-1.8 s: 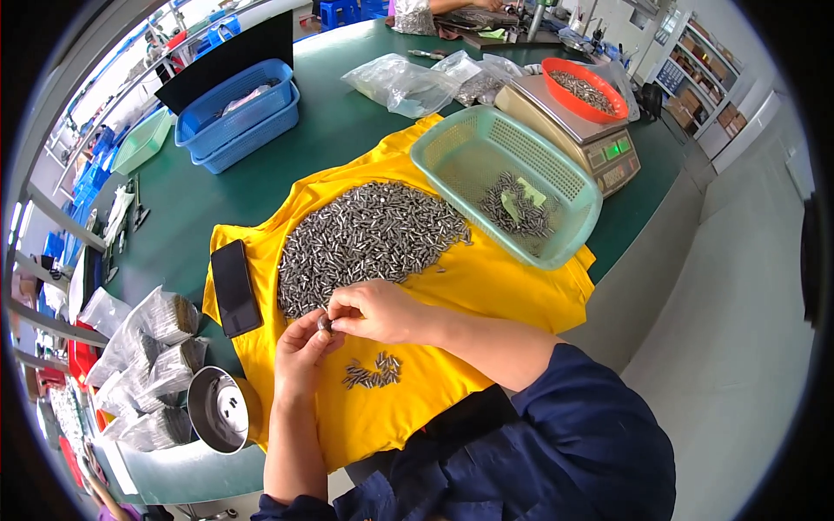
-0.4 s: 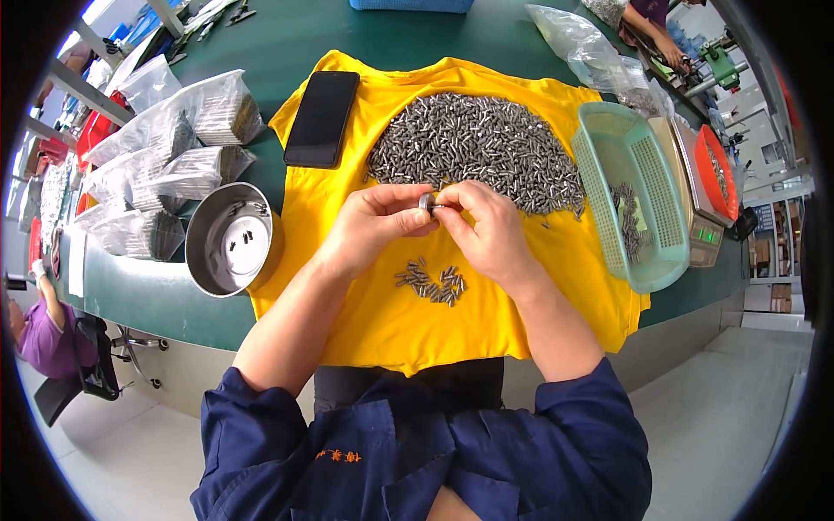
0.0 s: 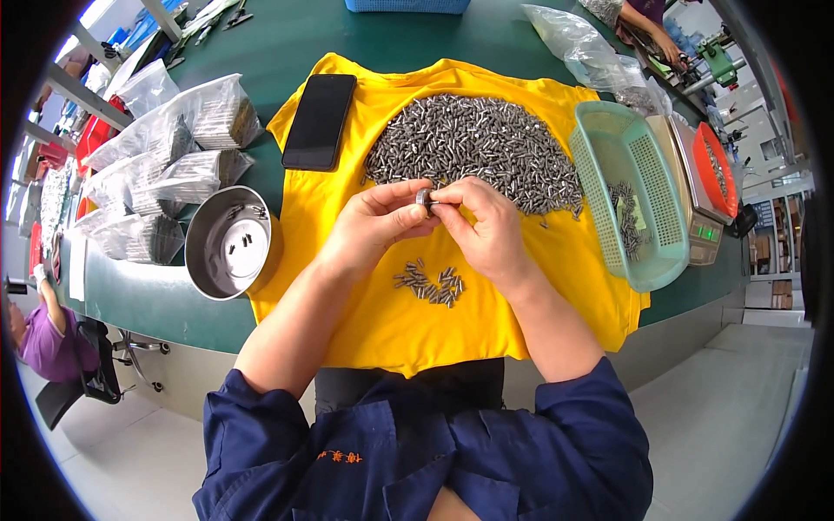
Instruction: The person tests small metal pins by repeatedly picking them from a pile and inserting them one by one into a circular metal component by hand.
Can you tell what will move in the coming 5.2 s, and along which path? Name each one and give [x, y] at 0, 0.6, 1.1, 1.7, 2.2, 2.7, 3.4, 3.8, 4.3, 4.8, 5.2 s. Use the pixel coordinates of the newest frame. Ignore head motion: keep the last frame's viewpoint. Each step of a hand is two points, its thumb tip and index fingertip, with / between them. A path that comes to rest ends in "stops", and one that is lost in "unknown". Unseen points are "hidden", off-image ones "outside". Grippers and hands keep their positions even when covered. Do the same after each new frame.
round metal ring gauge: [424, 198] [432, 199] [431, 187] hidden hidden hidden hidden hidden hidden [415, 217] [427, 211]
small metal pin: [434, 202] [440, 201] [491, 169] hidden hidden hidden hidden hidden hidden hidden hidden
left hand: [418, 207]/[426, 185] [428, 211]/[438, 189] [428, 195]/[435, 176] [458, 197]/[456, 172] [435, 172]/[436, 162] [431, 392]/[431, 384] [355, 433]/[360, 431] [330, 449]/[333, 449] [387, 337]/[389, 335] [427, 225]/[437, 210] [427, 217]/[430, 195]
right hand: [439, 208]/[443, 201] [445, 206]/[448, 202] [497, 170]/[494, 168] [243, 249]/[249, 238] [344, 312]/[336, 300] [521, 421]/[516, 419] [499, 391]/[493, 391] [499, 422]/[495, 424] [498, 454]/[496, 452] [500, 213]/[500, 210] [491, 199]/[491, 193]

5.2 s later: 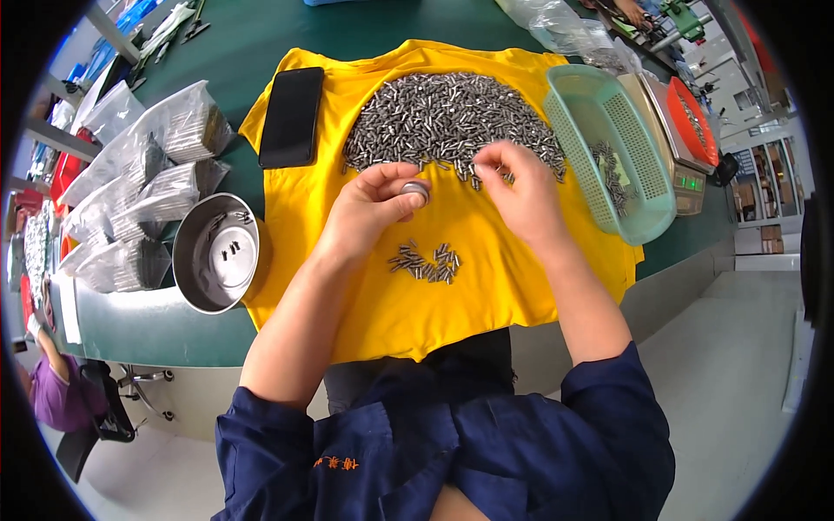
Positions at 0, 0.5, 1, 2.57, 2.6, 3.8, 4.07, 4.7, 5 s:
small metal pin: [473, 162] [440, 168] hidden [408, 198] [408, 199] [426, 186] hidden hidden hidden
right hand: [478, 172]/[476, 165] [446, 170]/[446, 162] [428, 202]/[425, 194] [436, 201]/[443, 195] [437, 202]/[443, 196] [431, 190]/[437, 182] unknown

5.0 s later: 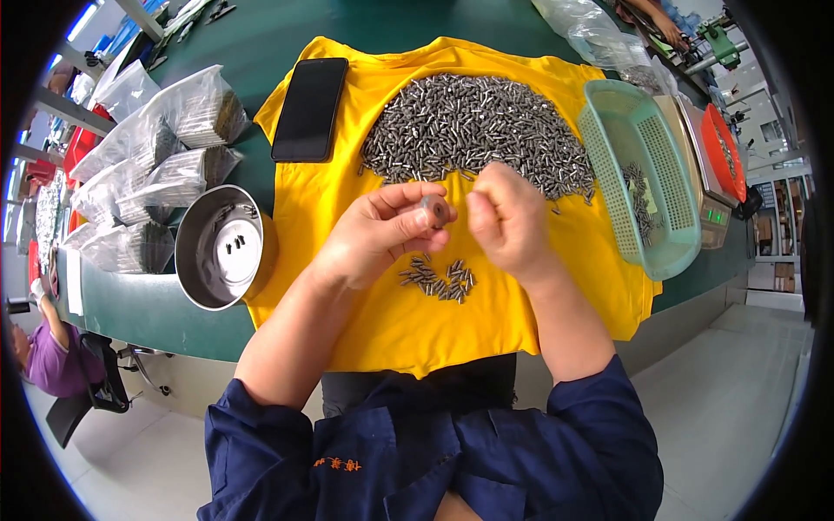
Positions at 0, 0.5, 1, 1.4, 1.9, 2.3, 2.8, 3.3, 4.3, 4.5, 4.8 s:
round metal ring gauge: [434, 210] [438, 198] [441, 188] [439, 196] [431, 203] [428, 204] [436, 218] [454, 252] [435, 201] stops
left hand: [421, 214]/[440, 191] [453, 199]/[456, 186] [446, 201]/[450, 180] [440, 208]/[444, 183] [426, 215]/[433, 184] [427, 219]/[431, 188] [431, 236]/[439, 204] [446, 269]/[460, 237] [424, 208]/[437, 182] stops
right hand: [462, 201]/[475, 206] [347, 245]/[351, 231] [241, 270]/[241, 247] [473, 175]/[477, 173] [464, 198]/[463, 191] [451, 210]/[455, 205] [459, 220]/[457, 203] [486, 186]/[489, 184] [459, 198]/[456, 190] [454, 207]/[456, 198] [453, 209]/[455, 199]

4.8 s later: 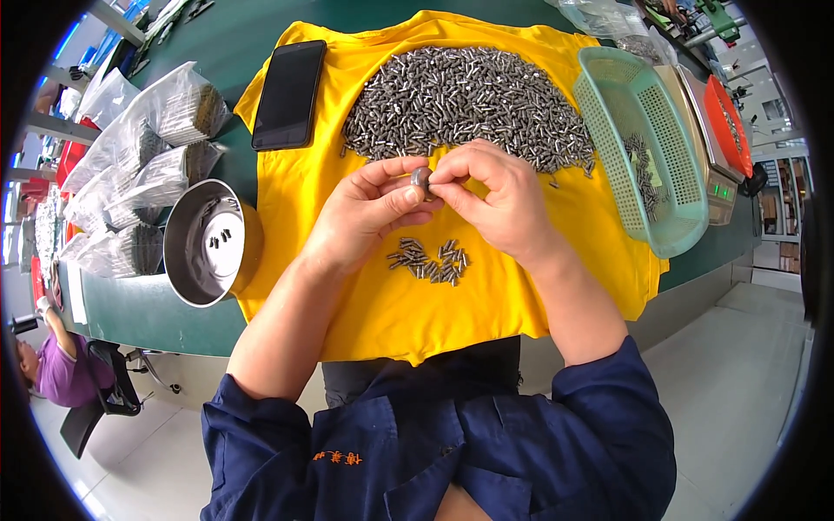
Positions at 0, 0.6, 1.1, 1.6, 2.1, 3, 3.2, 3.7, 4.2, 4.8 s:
round metal ring gauge: [422, 182] [457, 243] [453, 250] [426, 186] [420, 178] [425, 187] [430, 200] [452, 241] [405, 182] [419, 181]
small metal pin: hidden hidden hidden [446, 179] [427, 185] hidden hidden hidden hidden hidden
small metal pin: hidden hidden hidden hidden hidden hidden hidden hidden [444, 161] [426, 183]
left hand: [411, 188]/[423, 163] [447, 258]/[460, 228] [446, 266]/[461, 237] [418, 200]/[429, 165] [405, 174]/[428, 158] [416, 191]/[424, 169] [422, 211]/[432, 186] [445, 260]/[457, 231] [415, 191]/[420, 180] [409, 188]/[420, 167]
right hand: [441, 186]/[443, 174] [456, 152]/[453, 136] [443, 166]/[441, 158] [455, 183]/[454, 175] [439, 190]/[444, 182] [445, 196]/[443, 178] [448, 203]/[444, 179] [444, 156]/[446, 153] [457, 166]/[454, 162] [440, 189]/[441, 180]

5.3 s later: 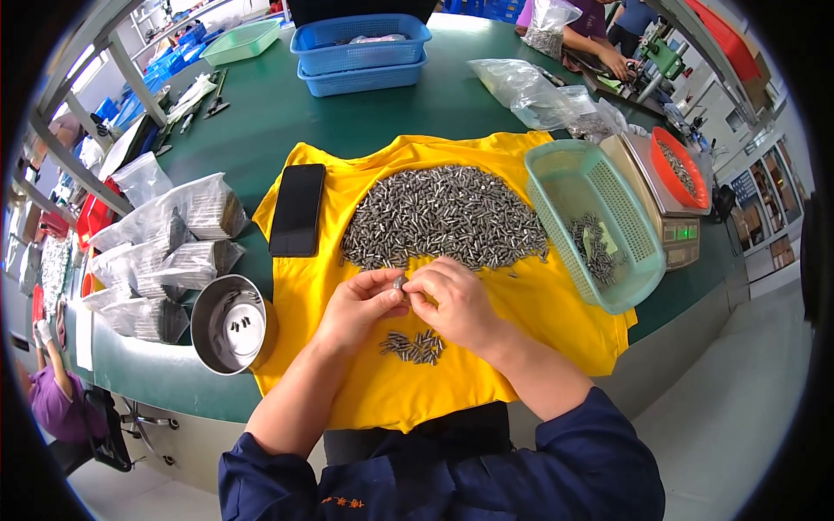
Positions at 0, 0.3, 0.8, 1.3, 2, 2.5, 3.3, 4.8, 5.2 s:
round metal ring gauge: [401, 284] [399, 281] [411, 302] [413, 306] [406, 283] [407, 286] [405, 283] [429, 306] [404, 288]
left hand: [394, 289]/[400, 273] [397, 290]/[399, 270] [407, 310]/[412, 289] [412, 318]/[419, 297] [393, 285]/[406, 266] [405, 295]/[408, 274] [400, 294]/[405, 268] [425, 324]/[432, 294] [408, 294]/[415, 282]
right hand: [415, 292]/[415, 288] [416, 289]/[416, 285] [436, 278]/[435, 263] [455, 265]/[453, 262] [424, 285]/[420, 277] [420, 288]/[425, 279] [416, 287]/[423, 282] [458, 266]/[460, 263] [453, 257]/[450, 248]

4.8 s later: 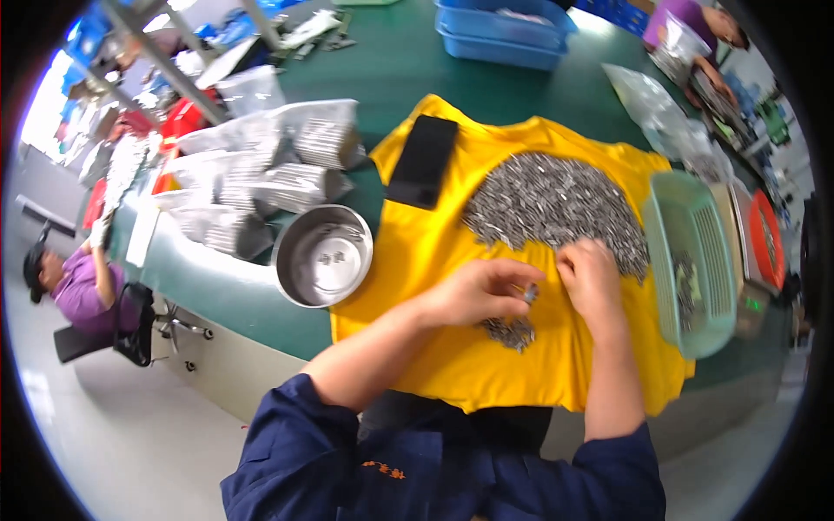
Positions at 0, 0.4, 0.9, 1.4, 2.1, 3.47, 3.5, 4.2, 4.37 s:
round metal ring gauge: [530, 293] [509, 268] [515, 268] [513, 266] [513, 266] [502, 272] [501, 273] [513, 264] [512, 264]
small metal pin: hidden hidden hidden hidden hidden [553, 246] [550, 243] [520, 263] [518, 264]
left hand: [522, 310]/[536, 282] [512, 275]/[520, 265] [507, 270]/[521, 249] [506, 274]/[515, 250] [508, 275]/[513, 252] [508, 275]/[512, 268] [507, 273]/[513, 266] [504, 266]/[515, 248] [503, 266]/[513, 248]
right hand: [561, 261]/[563, 259] [561, 251]/[561, 241] [528, 269]/[527, 263] [529, 270]/[532, 263] [527, 272]/[533, 269] [556, 251]/[559, 248] [552, 252]/[555, 248] [527, 268]/[529, 262] [526, 268]/[529, 264]

